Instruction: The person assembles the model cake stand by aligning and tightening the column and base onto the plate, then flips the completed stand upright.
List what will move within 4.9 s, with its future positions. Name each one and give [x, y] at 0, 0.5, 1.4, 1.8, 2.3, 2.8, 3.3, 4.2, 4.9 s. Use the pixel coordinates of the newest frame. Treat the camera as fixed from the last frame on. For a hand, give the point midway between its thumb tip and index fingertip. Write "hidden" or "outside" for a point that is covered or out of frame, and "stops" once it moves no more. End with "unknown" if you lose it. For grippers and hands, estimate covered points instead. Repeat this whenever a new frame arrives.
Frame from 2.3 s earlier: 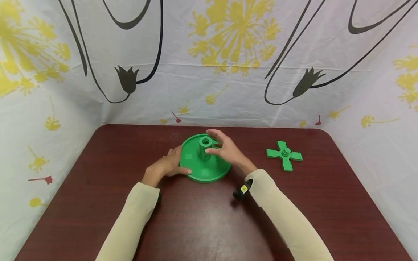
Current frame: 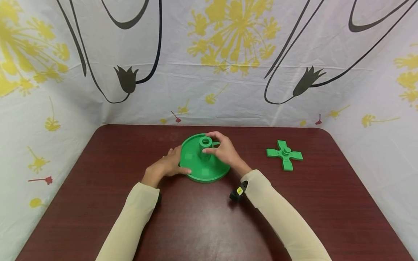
right hand: [208, 143] [209, 141] [209, 141] [208, 142] [208, 143] [208, 143] [208, 143] [212, 141] [253, 135]

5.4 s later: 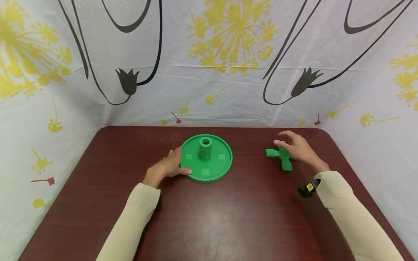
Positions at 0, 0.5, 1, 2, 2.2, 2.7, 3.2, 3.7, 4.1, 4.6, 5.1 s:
green cross-shaped base: [283, 155] [284, 154] [284, 154] [248, 143] [240, 142] [222, 139] [211, 138] [206, 135] stops
right hand: [280, 138] [296, 152] [298, 156] [259, 133] [251, 131] [229, 132] [213, 130] [209, 131] [202, 136] [205, 134] [218, 136]

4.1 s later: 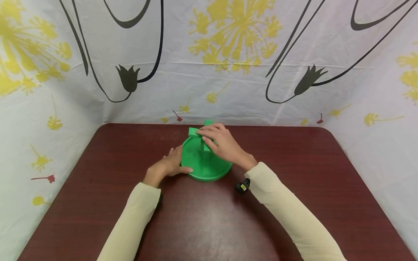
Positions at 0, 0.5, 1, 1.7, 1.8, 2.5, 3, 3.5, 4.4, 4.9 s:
right hand: [204, 135] [206, 133] [220, 135] [217, 140] [219, 137] [221, 134] [219, 139] [216, 144] [222, 136] [222, 139]

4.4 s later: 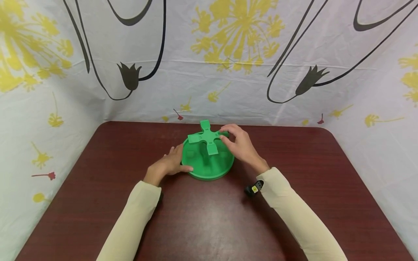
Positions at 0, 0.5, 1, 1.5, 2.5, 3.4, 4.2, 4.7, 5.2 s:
right hand: [223, 135] [223, 138] [221, 139] [223, 133] [228, 133] [226, 137] [230, 131] [227, 136] [226, 138]

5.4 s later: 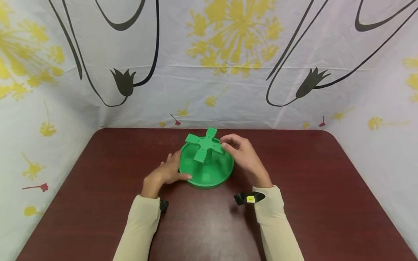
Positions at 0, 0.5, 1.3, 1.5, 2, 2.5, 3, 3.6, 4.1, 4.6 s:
right hand: [225, 143] [226, 143] [225, 145] [224, 145] [221, 148] [231, 135] [225, 140] [222, 144] [219, 148] [230, 137]

